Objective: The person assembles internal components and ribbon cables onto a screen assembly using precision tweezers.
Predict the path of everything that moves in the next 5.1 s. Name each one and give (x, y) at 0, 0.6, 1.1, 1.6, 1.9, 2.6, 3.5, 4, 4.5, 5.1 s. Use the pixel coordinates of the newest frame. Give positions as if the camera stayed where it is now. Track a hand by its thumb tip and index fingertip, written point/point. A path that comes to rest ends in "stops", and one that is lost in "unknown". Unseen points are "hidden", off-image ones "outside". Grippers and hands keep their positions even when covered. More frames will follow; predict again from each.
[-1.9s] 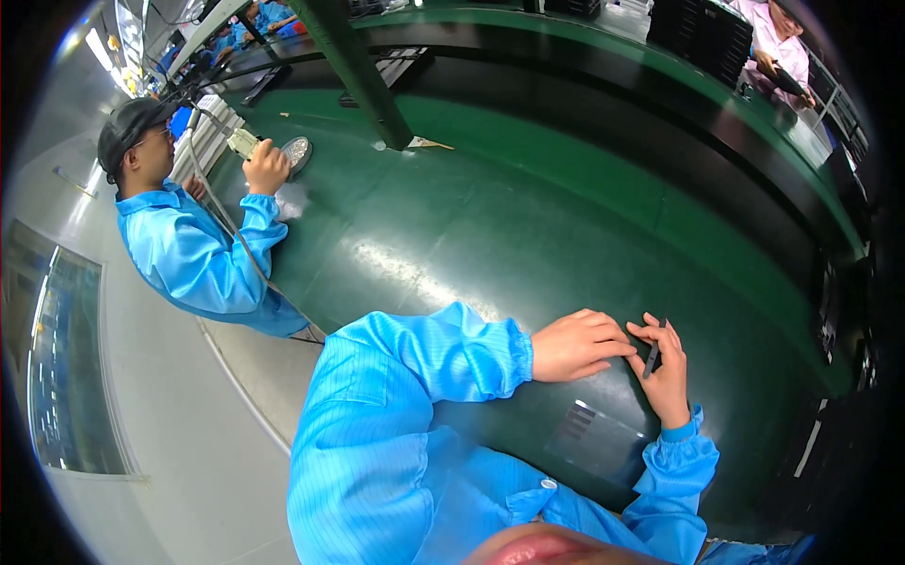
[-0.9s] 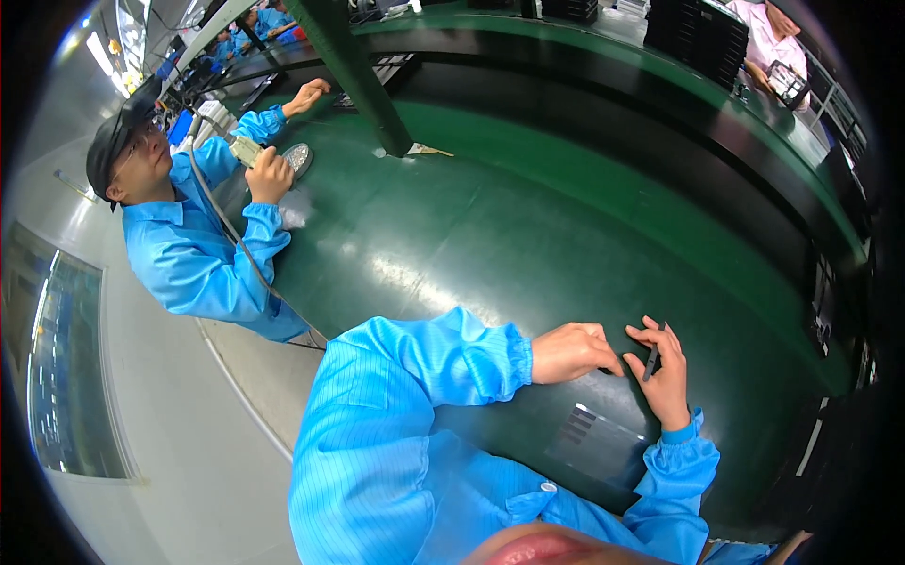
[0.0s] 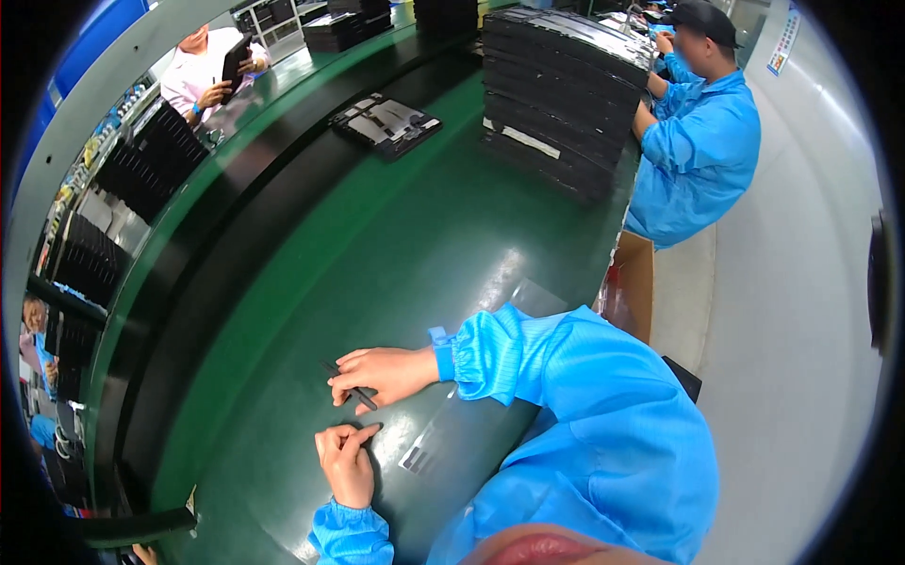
black precision tweezers: (353, 391) (351, 385) (353, 382) (352, 381) (353, 381) (358, 379) (378, 361) (394, 348) (408, 330) (456, 167)
left hand: (359, 448)/(373, 430) (359, 446)/(372, 426) (362, 446)/(376, 426) (364, 444)/(374, 424) (364, 444)/(374, 424) (372, 443)/(384, 423) (393, 429)/(406, 411) (410, 417)/(424, 399) (418, 404)/(432, 383) (359, 271)/(349, 245)
right hand: (363, 416)/(342, 401) (365, 413)/(342, 398) (366, 412)/(343, 398) (364, 411)/(347, 395) (364, 411)/(347, 395) (369, 408)/(352, 392) (389, 393)/(372, 376) (406, 380)/(389, 362) (417, 365)/(398, 347) (440, 177)/(443, 157)

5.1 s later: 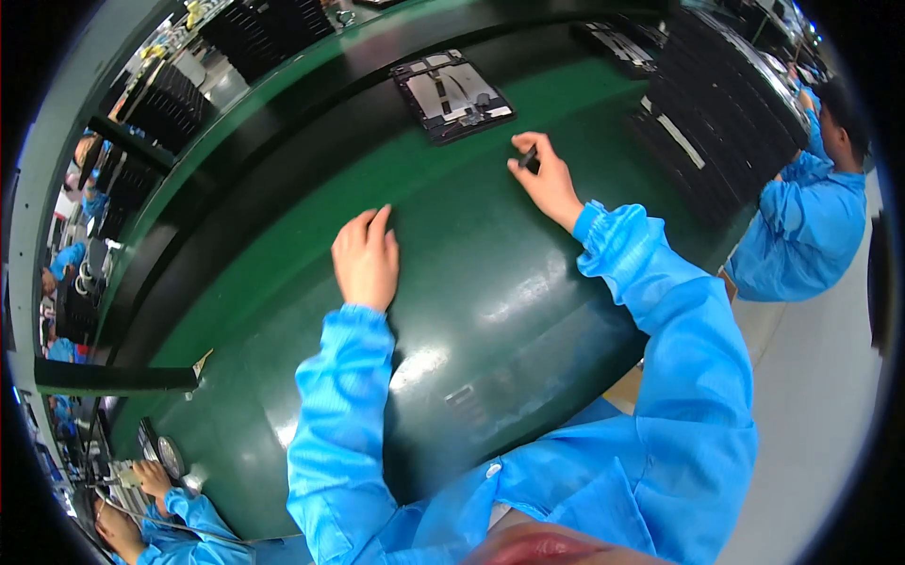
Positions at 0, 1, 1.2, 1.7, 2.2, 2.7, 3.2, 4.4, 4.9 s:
black precision tweezers: (529, 158) (532, 249) (538, 290) (538, 284) (463, 351) (457, 346) (455, 346) (445, 348) (484, 347)
tablet screen assembly with ribbon cables: (451, 96) (431, 247) (428, 295) (427, 295) (414, 306) (413, 302) stops
left hand: (387, 237)/(384, 210) (401, 323)/(384, 292) (431, 390)/(395, 347) (434, 391)/(400, 348) (432, 379)/(429, 372) (432, 379)/(427, 371) (431, 379)/(423, 370) (416, 408)/(431, 379) (420, 403)/(428, 376)
right hand: (508, 163)/(519, 141) (510, 290)/(505, 233) (525, 340)/(507, 286) (518, 326)/(508, 270) (455, 373)/(434, 355) (442, 371)/(427, 352) (440, 374)/(426, 356) (437, 370)/(414, 356) (461, 357)/(441, 346)

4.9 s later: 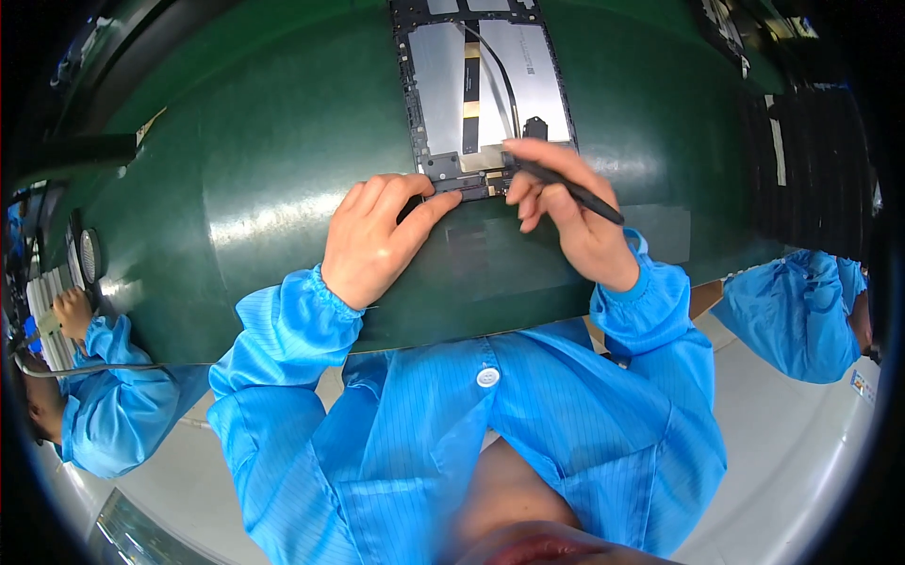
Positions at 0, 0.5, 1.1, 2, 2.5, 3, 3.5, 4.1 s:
black precision tweezers: (566, 188) (539, 203) (556, 203) (523, 227) (500, 226) (516, 128) (479, 126) (477, 126)
left hand: (421, 227)/(451, 195) (423, 222)/(452, 196) (411, 234)/(444, 199) (427, 286)/(453, 274) (430, 286)/(459, 275) (417, 249)/(440, 234) (405, 225)/(426, 205) (406, 227)/(427, 205)
right hand: (529, 185)/(506, 158) (498, 205)/(489, 183) (519, 195)/(508, 175) (496, 231)/(487, 221) (471, 243)/(481, 235) (490, 125)/(490, 129) (449, 127)/(455, 128) (449, 128)/(454, 131)

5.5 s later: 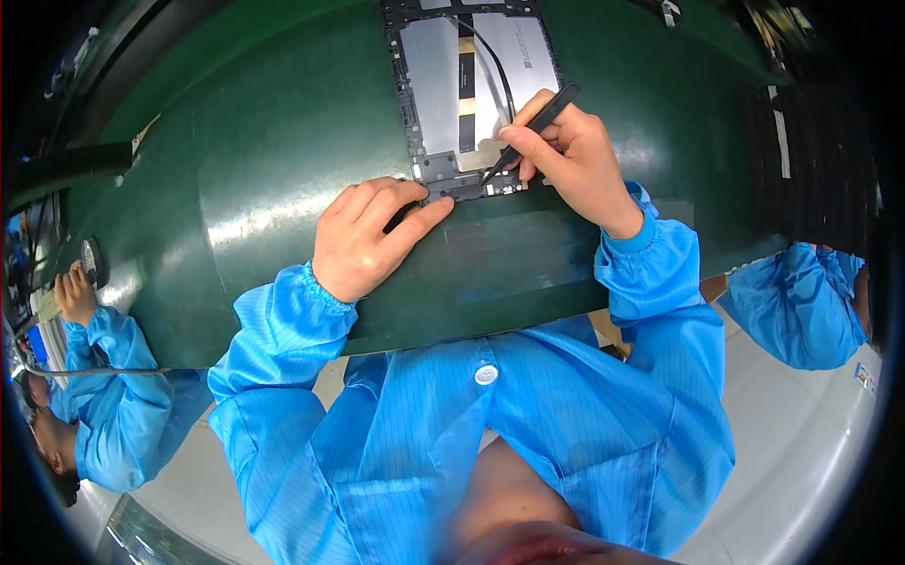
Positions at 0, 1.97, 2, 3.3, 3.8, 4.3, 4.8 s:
black precision tweezers: (532, 130) (594, 106) (588, 104) outside (656, 93) (668, 165) (526, 174)
tablet screen assembly with ribbon cables: (478, 85) (492, 85) (489, 86) outside stops
tablet screen assembly with ribbon cables: (656, 7) hidden hidden outside (614, 41) (592, 132) (527, 105)
left hand: (409, 226)/(445, 202) (406, 226)/(454, 195) (406, 227)/(450, 197) outside (457, 89)/(452, 48) (465, 206)/(472, 170) (474, 216)/(475, 204)
right hand: (504, 134)/(508, 136) (575, 93)/(570, 94) (575, 89)/(567, 91) outside (638, 74)/(639, 62) (622, 164)/(635, 130) (500, 207)/(493, 179)

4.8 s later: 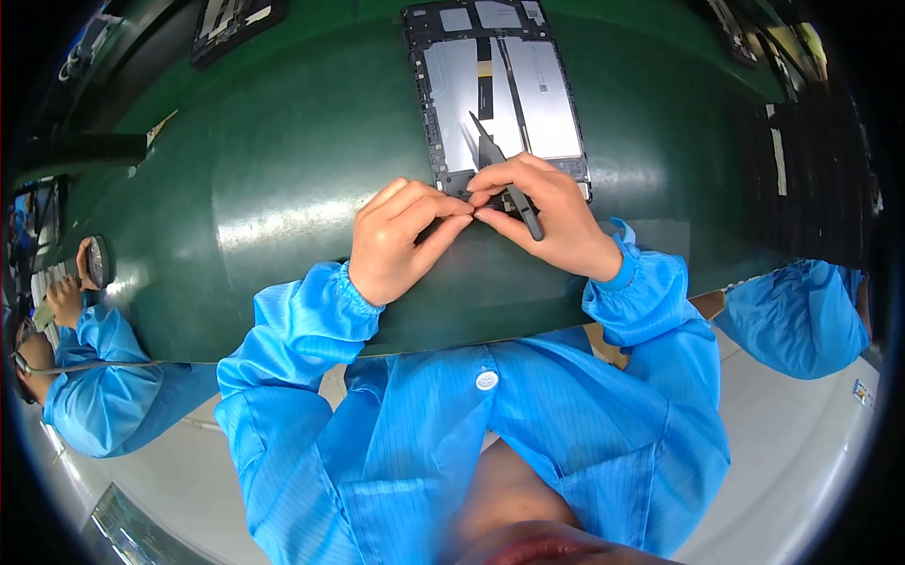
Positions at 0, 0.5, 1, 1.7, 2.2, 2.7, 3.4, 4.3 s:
black precision tweezers: (509, 181) (515, 174) (513, 177) (514, 183) (534, 197) (552, 217) (565, 212) (569, 202)
left hand: (461, 222)/(461, 209) (460, 216)/(462, 202) (457, 224)/(457, 211) (425, 242)/(459, 213) (431, 241)/(464, 205) (438, 242)/(470, 208) (435, 243)/(471, 208) (430, 241)/(467, 211)
right hand: (485, 213)/(477, 185) (486, 207)/(482, 174) (484, 211)/(478, 177) (485, 209)/(474, 173) (507, 199)/(495, 177) (524, 226)/(506, 199) (535, 215)/(519, 196) (539, 200)/(528, 189)

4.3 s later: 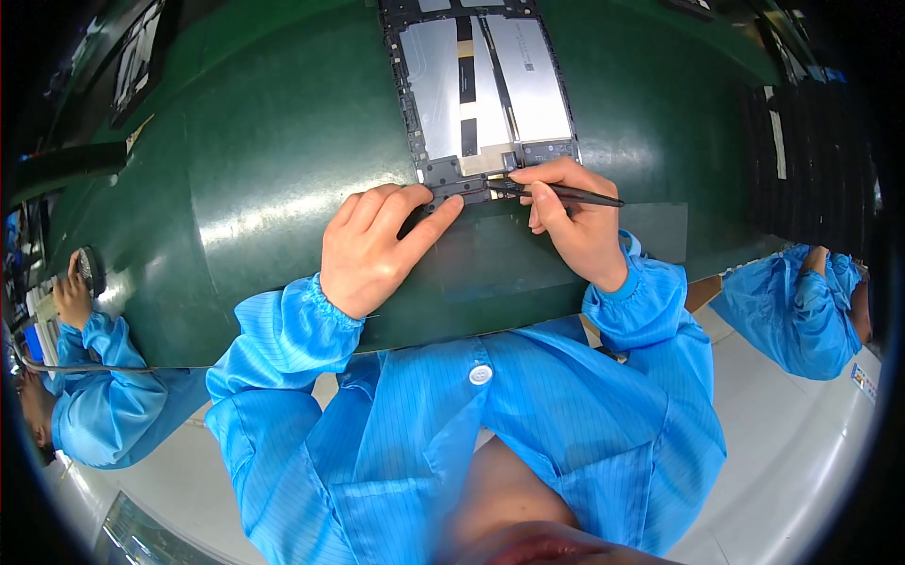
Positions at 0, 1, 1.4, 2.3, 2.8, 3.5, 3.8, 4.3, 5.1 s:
black precision tweezers: (560, 192) (603, 188) (519, 220) (539, 128) (482, 127) (478, 129) (481, 130) (530, 139) (529, 136)
left hand: (414, 234)/(452, 203) (424, 268)/(451, 249) (424, 292)/(459, 265) (424, 271)/(454, 249) (417, 229)/(433, 212) unknown
right hand: (528, 190)/(516, 178) (588, 186)/(565, 167) (484, 235)/(495, 219) (523, 114)/(519, 116) (450, 129)/(463, 135) (446, 129)/(451, 132) (450, 130)/(457, 134) (504, 141)/(511, 138) (501, 136)/(509, 139)

